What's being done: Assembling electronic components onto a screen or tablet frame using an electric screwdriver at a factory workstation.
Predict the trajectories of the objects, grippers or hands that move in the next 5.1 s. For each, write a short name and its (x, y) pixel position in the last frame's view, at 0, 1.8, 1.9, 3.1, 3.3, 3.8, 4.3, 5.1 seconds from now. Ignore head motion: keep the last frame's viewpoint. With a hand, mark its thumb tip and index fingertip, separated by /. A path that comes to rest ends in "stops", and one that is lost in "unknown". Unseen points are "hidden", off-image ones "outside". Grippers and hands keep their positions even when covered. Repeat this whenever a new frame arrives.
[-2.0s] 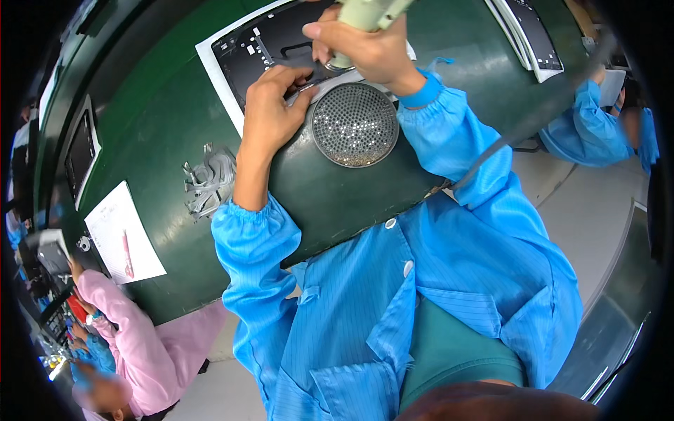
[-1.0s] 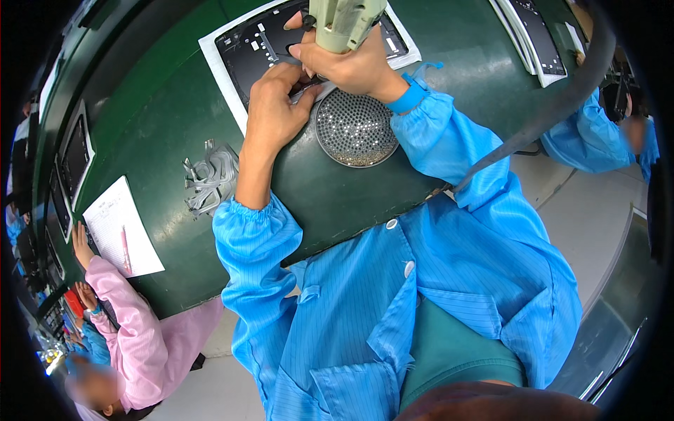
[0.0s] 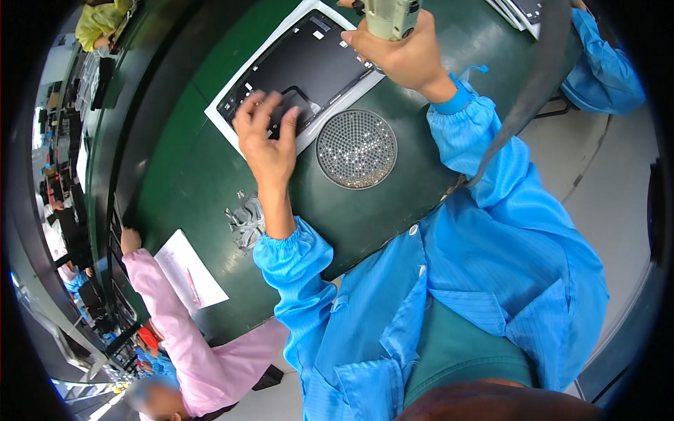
pale green electric screwdriver: (391, 17) outside stops
black panel on white foam sheet: (527, 11) (527, 11) outside (523, 16) (475, 20) (337, 30) (324, 45) (335, 39)
left hand: (296, 111)/(279, 97) (269, 153)/(256, 146) (269, 155)/(257, 148) (297, 147)/(289, 144) (318, 135)/(309, 127) (316, 94)/(310, 82) (325, 104)/(322, 97) (304, 186)/(295, 181)
right hand: (349, 32)/(346, 1) outside (516, 2)/(518, 13) (555, 72)/(562, 76) (526, 66)/(540, 72) (406, 26)/(408, 17) (417, 17)/(412, 4) (325, 165)/(320, 159)

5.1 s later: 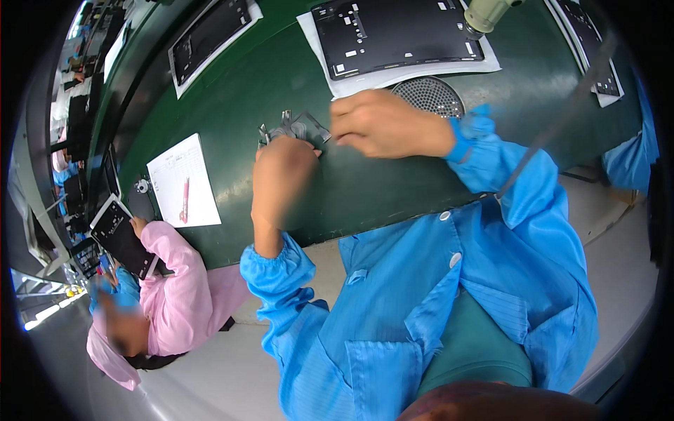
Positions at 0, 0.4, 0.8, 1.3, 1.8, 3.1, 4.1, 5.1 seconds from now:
round perforated screw tray: (428, 103) (428, 103) (428, 103) (428, 103) (428, 103) (423, 142) (439, 114) (435, 121)
bent black flex cable: hidden (324, 139) (319, 140) (354, 112) (399, 79) (418, 41) (418, 19) (419, 52)
left hand: (317, 155)/(311, 147) (320, 149)/(315, 146) (317, 147)/(312, 145) (312, 146)/(306, 146) (383, 103)/(368, 123) (439, 153)/(409, 97) (464, 127)/(425, 81) (414, 67)/(412, 60)
right hand: (344, 144)/(341, 136) (338, 140)/(339, 132) (336, 136)/(334, 130) (330, 111)/(334, 104) (457, 58)/(453, 47) (445, 40)/(446, 36) (445, 34)/(445, 29) (434, 57)/(432, 55)

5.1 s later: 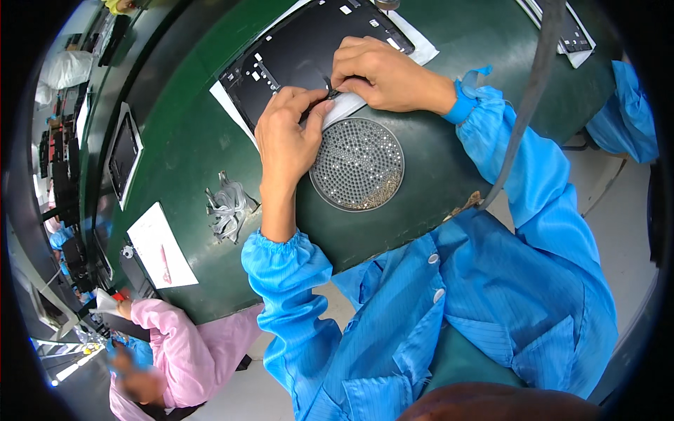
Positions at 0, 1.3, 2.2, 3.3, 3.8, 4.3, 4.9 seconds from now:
pale green electric screwdriver: (388, 3) outside (378, 53) (352, 26) (334, 33) (336, 34) (336, 46)
left hand: (326, 104)/(323, 96) (329, 107)/(335, 96) (328, 111)/(331, 104) (327, 112)/(337, 98) (327, 115)/(338, 101) (334, 145)/(338, 125) (305, 115)/(300, 101)
right hand: (346, 84)/(344, 82) outside (315, 99)/(310, 70) (298, 56)/(296, 30) (290, 67)/(284, 36) (291, 59)/(282, 34) (295, 91)/(287, 69)

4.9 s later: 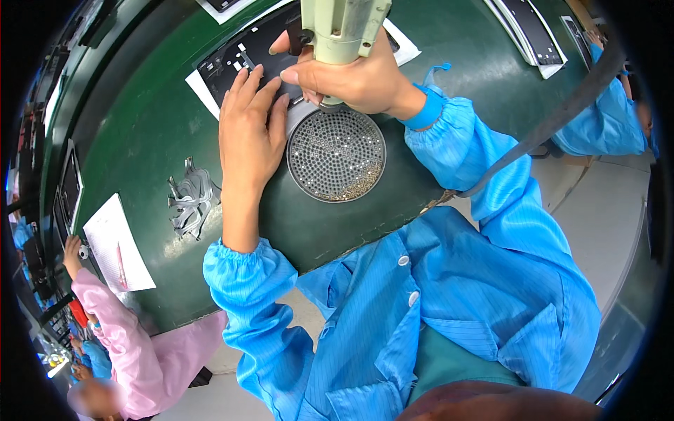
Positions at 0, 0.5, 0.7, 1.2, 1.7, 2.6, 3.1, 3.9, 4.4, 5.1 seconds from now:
pale green electric screwdriver: (342, 32) (354, 32) (361, 15) (329, 17) (331, 21) (444, 7) (442, 15) outside stops
black panel on white foam sheet: (279, 58) (279, 58) (279, 58) (279, 58) (279, 58) (88, 100) (79, 124) stops
bent black flex cable: hidden hidden hidden hidden hidden hidden (172, 206) (137, 158) (281, 48) (296, 106)
left hand: (284, 100)/(280, 84) (288, 103)/(277, 86) (293, 103)/(280, 87) (294, 104)/(280, 85) (223, 99)/(215, 92) (39, 165)/(32, 173) (166, 214)/(161, 203) (151, 177)/(162, 176) (235, 52)/(234, 48) (233, 47)/(231, 41)
right hand: (287, 76)/(280, 50) (290, 78)/(280, 47) (278, 49)/(265, 5) (273, 48)/(270, 21) (274, 60)/(266, 39) (381, 41)/(374, 11) (380, 36)/outside (448, 44)/(472, 3) (347, 82)/(332, 78) (350, 131)/(348, 99)

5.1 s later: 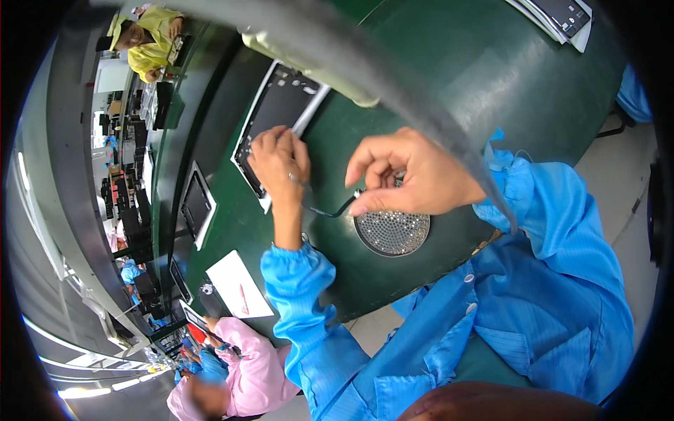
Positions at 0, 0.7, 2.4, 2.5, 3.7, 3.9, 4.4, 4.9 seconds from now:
pale green electric screwdriver: (316, 72) (316, 72) (393, 94) (394, 94) (361, 81) (361, 85) (361, 89) (382, 95)
black panel on white foam sheet: (278, 118) (325, 133) stops
bent black flex cable: (319, 208) (325, 131) hidden hidden hidden hidden hidden hidden
left hand: (295, 141)/(291, 136) (347, 174)/(344, 169) (350, 179)/(355, 162) stops
right hand: (359, 215)/(357, 189) (350, 142)/(350, 137) (337, 181)/(318, 147) (337, 180)/(319, 148) (301, 156)/(289, 126) (303, 163)/(288, 137) (303, 159)/(287, 127) (326, 187)/(308, 159)

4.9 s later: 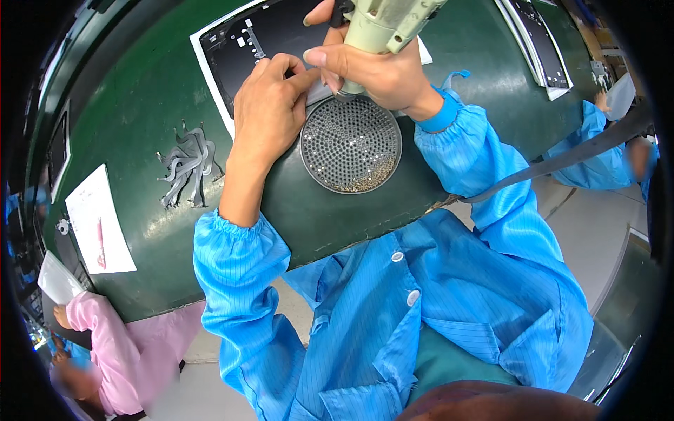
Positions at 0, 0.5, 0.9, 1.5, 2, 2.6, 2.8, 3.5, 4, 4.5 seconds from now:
pale green electric screwdriver: (385, 28) (389, 31) (402, 7) (354, 7) (340, 13) (434, 5) (483, 26) (473, 17) (480, 22) (469, 18)
black panel on white foam sheet: (290, 40) (290, 40) (290, 40) (290, 40) (290, 40) (290, 40) (299, 48) (140, 30) (137, 38) (137, 38)
left hand: (303, 90)/(318, 77) (305, 89)/(313, 77) (304, 90)/(305, 78) (307, 88)/(307, 78) (306, 89)/(308, 78) (212, 76)/(204, 78) (227, 91)/(206, 108) (60, 66)/(58, 77) (147, 154)/(138, 143) (177, 168)/(174, 168)
right hand: (313, 58)/(310, 20) (308, 67)/(305, 28) (311, 22)/outside (293, 18)/outside (280, 35)/(280, 6) (373, 10)/outside (426, 30)/outside (434, 28)/outside (433, 26)/outside (422, 21)/outside

